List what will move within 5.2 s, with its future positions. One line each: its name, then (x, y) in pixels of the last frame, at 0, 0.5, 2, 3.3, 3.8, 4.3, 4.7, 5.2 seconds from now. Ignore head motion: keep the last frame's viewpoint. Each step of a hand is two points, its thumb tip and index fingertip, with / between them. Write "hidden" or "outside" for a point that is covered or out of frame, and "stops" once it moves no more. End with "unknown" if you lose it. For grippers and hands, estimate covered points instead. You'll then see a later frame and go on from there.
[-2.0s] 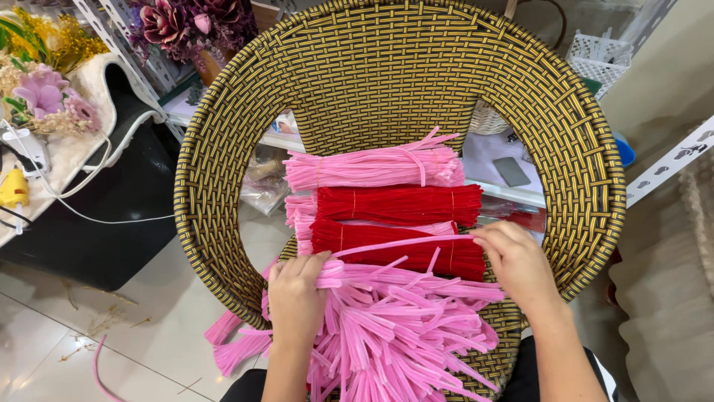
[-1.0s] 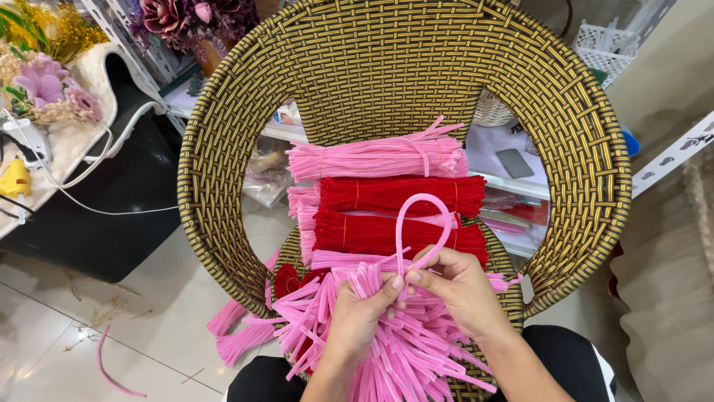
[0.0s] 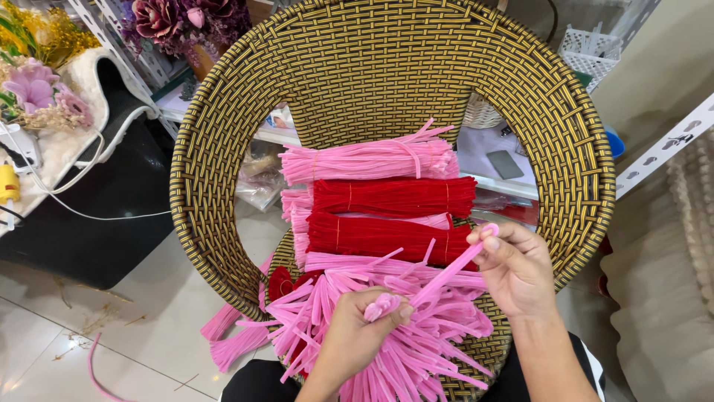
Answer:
bunch of folded pink pipe cleaners: (380, 307) (357, 295) (317, 268) (376, 280) (381, 282) (385, 284) (394, 292) (396, 292)
pink pipe cleaner: (452, 269) (429, 267) hidden hidden hidden hidden hidden hidden
pink pipe cleaner: hidden hidden (432, 243) (409, 285) (413, 288) (422, 281) stops
left hand: (416, 309)/(408, 325) (384, 292)/(381, 307) (327, 264)/(334, 259) (396, 286)/(398, 293) (403, 288)/(407, 296) (405, 292)/(407, 301) (410, 299)/(402, 303) (416, 297)/(413, 299)
right hand: (485, 243)/(486, 234) (466, 251)/(468, 242) (434, 282)/(430, 279) (403, 298)/(397, 271) (409, 287)/(407, 286) (412, 292)/(405, 284) (417, 286)/(411, 278) (434, 257)/(423, 257)

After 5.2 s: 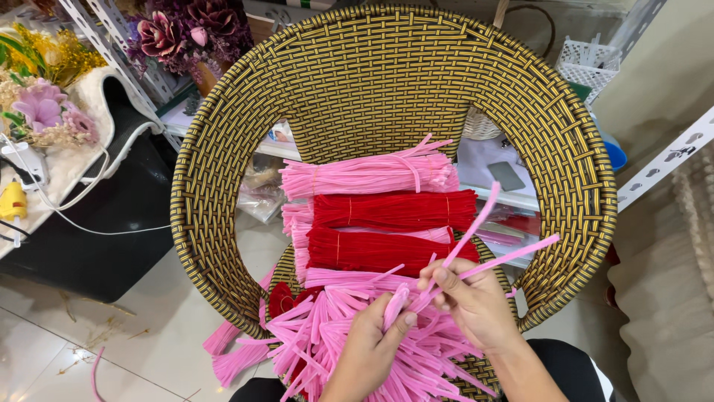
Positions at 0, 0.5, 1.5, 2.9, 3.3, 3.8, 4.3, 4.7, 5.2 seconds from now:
bunch of folded pink pipe cleaners: (395, 308) (397, 315) (397, 316) (393, 316) (371, 300) (370, 295) (368, 293) (371, 296) (386, 303)
pink pipe cleaner: (424, 299) (436, 313) (424, 296) (425, 297) (435, 301) (407, 357) (403, 356) (408, 344) (403, 303)
left hand: (415, 314)/(413, 316) (410, 333)/(433, 338) (406, 315)/(405, 317) (394, 313)/(402, 301) (379, 296)/(395, 296) (376, 289)/(390, 294) (367, 286)/(384, 292) (377, 293)/(386, 302) (388, 303)/(391, 311)
right hand: (433, 273)/(422, 273) (411, 311)/(405, 310) (408, 294)/(405, 290) (410, 298)/(409, 290) (422, 301)/(411, 297) (388, 374)/(392, 381) (381, 373)/(402, 381) (383, 354)/(388, 369) (394, 307)/(392, 295)

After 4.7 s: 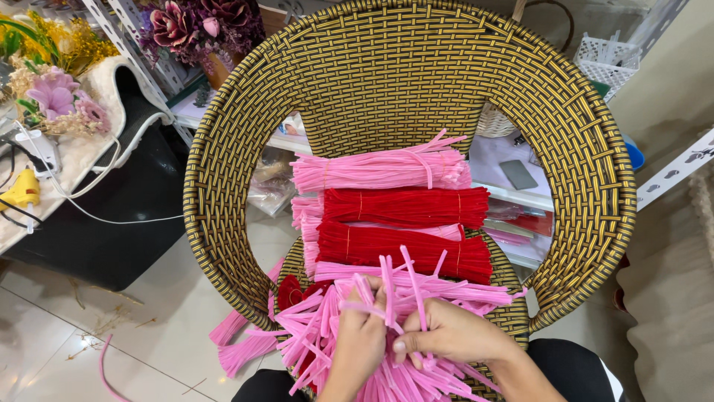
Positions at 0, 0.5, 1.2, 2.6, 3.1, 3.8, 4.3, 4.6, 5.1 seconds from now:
bunch of folded pink pipe cleaners: (382, 290) (396, 298) (401, 302) (429, 335) (432, 329) (327, 285) (386, 324) (388, 294) (377, 290)
pink pipe cleaner: (417, 339) (414, 299) (425, 294) (469, 288) (484, 286) (461, 300) (427, 329) (436, 316) (437, 310)
left hand: (387, 288)/(396, 297) (398, 298)/(402, 306) (405, 304)/(400, 319) (442, 333)/(440, 347) (443, 327)/(445, 344) (342, 281)/(352, 292) (371, 308)/(418, 281) (407, 306)/(403, 286) (376, 301)/(375, 265)
right hand: (393, 348)/(397, 363) (404, 303)/(403, 290) (418, 289)/(410, 284) (483, 263)/(473, 267) (493, 263)/(480, 267) (439, 294)/(430, 298) (400, 331)/(386, 319) (406, 308)/(406, 315) (413, 300)/(418, 309)

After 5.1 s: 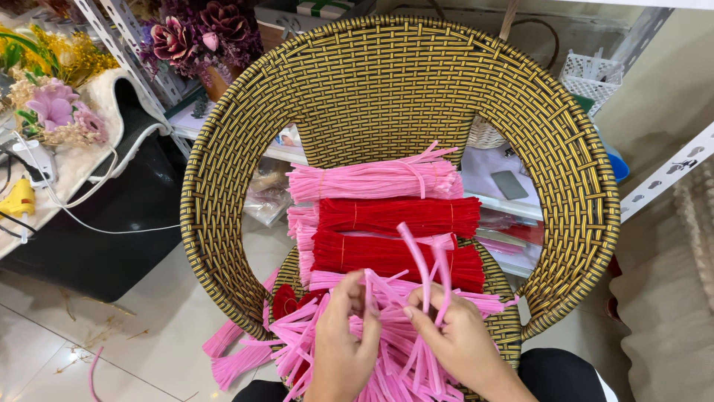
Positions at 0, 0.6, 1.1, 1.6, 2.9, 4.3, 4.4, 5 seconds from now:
bunch of folded pink pipe cleaners: (371, 299) (339, 305) (329, 294) (361, 303) (412, 340) (428, 359) (425, 353) (436, 371)
pink pipe cleaner: (431, 319) (415, 325) (383, 330) (393, 313) (421, 304) (429, 311) (432, 310) (439, 360)
left hand: (370, 311)/(370, 275) (329, 291)/(331, 276) (334, 290)/(342, 282) (348, 285)/(353, 277) (403, 318)/(414, 314) (438, 339)/(439, 363) (433, 339)/(436, 353) (437, 366)/(432, 394)
right hand: (407, 309)/(413, 319) (396, 323)/(381, 319) (383, 335)/(370, 290) (389, 318)/(373, 297) (411, 306)/(400, 289) (419, 311)/(415, 320) (423, 309)/(418, 320) (449, 378)/(430, 352)

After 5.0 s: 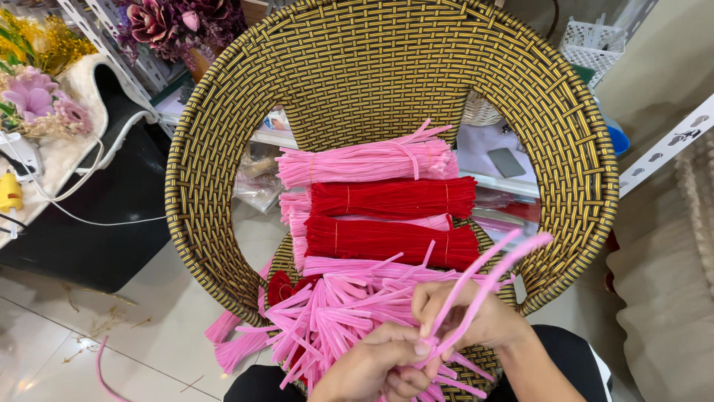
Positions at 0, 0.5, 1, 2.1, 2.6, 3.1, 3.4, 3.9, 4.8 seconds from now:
bunch of folded pink pipe cleaners: (431, 353) (430, 334) (408, 315) (434, 349) (406, 320) (397, 318) (397, 319) (392, 312) (429, 323)
pink pipe cleaner: (433, 342) (436, 314) (408, 285) (440, 320) (405, 296) (395, 289) (393, 288) (388, 290) (413, 295)
left hand: (431, 348)/(427, 376) (424, 331)/(424, 355) (402, 305)/(402, 303) (422, 336)/(441, 335) (404, 305)/(400, 312) (394, 302)/(386, 287) (389, 299)/(385, 290) (382, 294)/(379, 289) (411, 305)/(414, 288)
right hand: (443, 359)/(424, 334) (432, 328)/(424, 317) (403, 287)/(409, 294) (445, 321)/(442, 320) (401, 296)/(410, 307) (398, 292)/(390, 291) (398, 290)/(396, 286) (398, 292)/(397, 288) (421, 298)/(419, 296)

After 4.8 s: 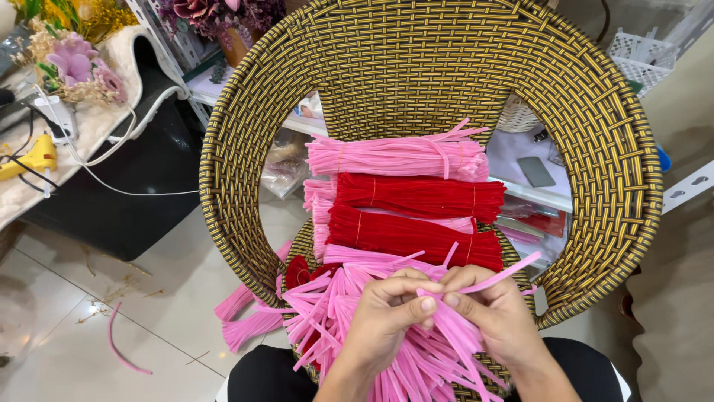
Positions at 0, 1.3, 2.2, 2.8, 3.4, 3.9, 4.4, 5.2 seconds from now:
pink pipe cleaner: hidden hidden hidden (430, 244) (447, 253) (485, 242) (502, 183) (443, 199)
left hand: (435, 304)/(438, 287) (401, 336)/(397, 334) (399, 332)/(395, 331) (376, 270)/(390, 264) (399, 251)/(415, 239) (381, 237)/(390, 227) (406, 252)/(413, 252) (436, 310)/(442, 318)
right hand: (445, 298)/(443, 296) (436, 283)/(434, 281) (437, 282)/(441, 289) (470, 249)/(467, 242) (497, 274)/(493, 271) (590, 264)/(594, 258) (613, 256)/(615, 249) (432, 280)/(427, 277)

